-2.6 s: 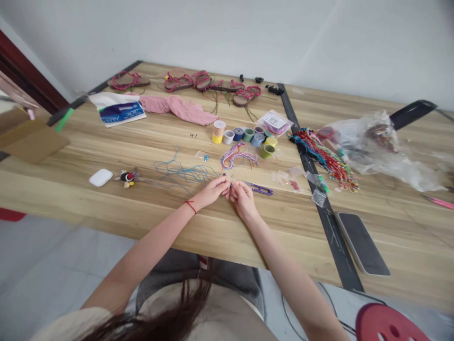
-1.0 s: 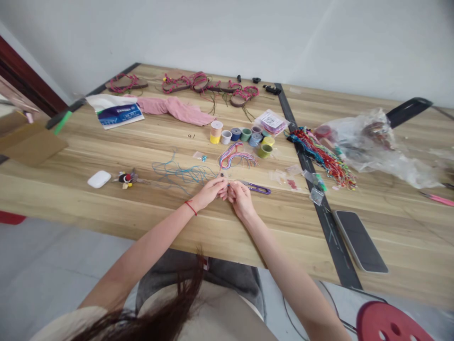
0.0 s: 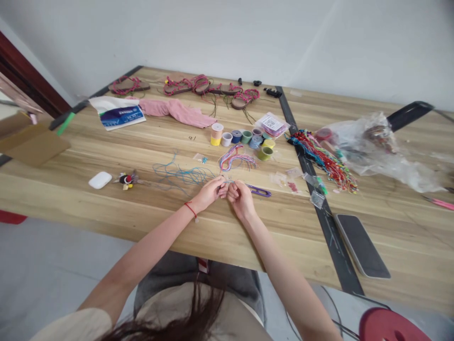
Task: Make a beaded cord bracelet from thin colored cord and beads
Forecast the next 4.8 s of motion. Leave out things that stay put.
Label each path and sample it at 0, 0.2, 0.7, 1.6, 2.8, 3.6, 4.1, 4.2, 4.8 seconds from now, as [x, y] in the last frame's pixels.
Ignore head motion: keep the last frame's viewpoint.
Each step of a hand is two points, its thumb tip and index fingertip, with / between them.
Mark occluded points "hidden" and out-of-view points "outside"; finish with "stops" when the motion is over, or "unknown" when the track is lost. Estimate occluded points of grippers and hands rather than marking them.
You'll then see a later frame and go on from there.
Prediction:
left hand: [227, 179]/[220, 187] [229, 179]/[223, 187] [229, 180]/[224, 187] [224, 176]/[226, 181] [222, 193]/[219, 190] [215, 177]/[213, 180] [221, 185]/[223, 181] [227, 186]/[229, 181] [229, 184]/[228, 184]
right hand: [234, 179]/[237, 191] [235, 178]/[235, 190] [242, 179]/[241, 172] [231, 182]/[230, 182] [243, 176]/[241, 175] [257, 175]/[259, 172] [248, 176]/[249, 172] [242, 178]/[243, 174] [235, 182]/[236, 175]

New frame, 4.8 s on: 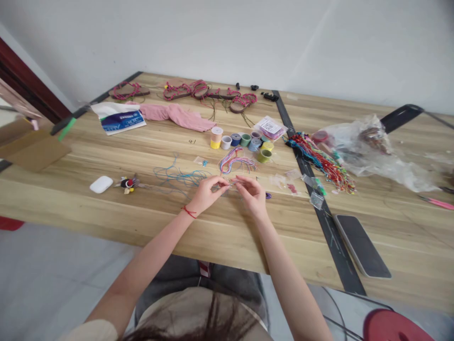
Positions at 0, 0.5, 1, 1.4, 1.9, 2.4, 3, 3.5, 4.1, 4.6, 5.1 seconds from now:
thin teal cord with beads: [231, 184] [231, 185] [231, 186] [232, 185] [232, 185] [232, 186] [232, 185] [231, 186] [232, 186] [231, 186] [225, 191]
right hand: [236, 184]/[237, 177] [234, 186]/[234, 183] [233, 188]/[233, 187] stops

